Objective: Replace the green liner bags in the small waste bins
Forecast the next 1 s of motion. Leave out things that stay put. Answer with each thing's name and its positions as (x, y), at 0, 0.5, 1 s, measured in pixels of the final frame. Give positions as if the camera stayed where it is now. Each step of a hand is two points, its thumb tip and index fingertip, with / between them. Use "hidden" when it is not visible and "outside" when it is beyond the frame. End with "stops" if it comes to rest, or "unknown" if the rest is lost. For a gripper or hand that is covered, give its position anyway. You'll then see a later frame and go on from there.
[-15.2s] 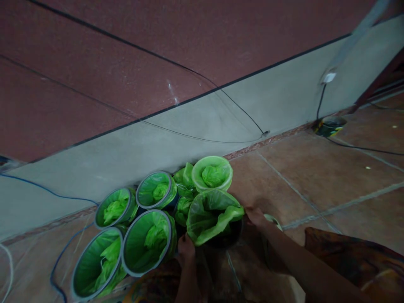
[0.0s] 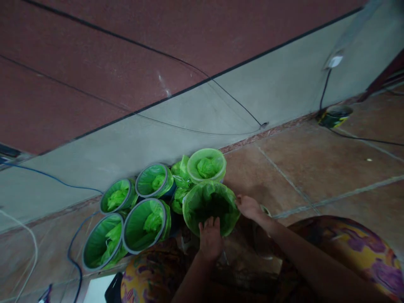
left hand: (220, 234)/(217, 219) (235, 230)/(234, 226) (214, 241)/(217, 242)

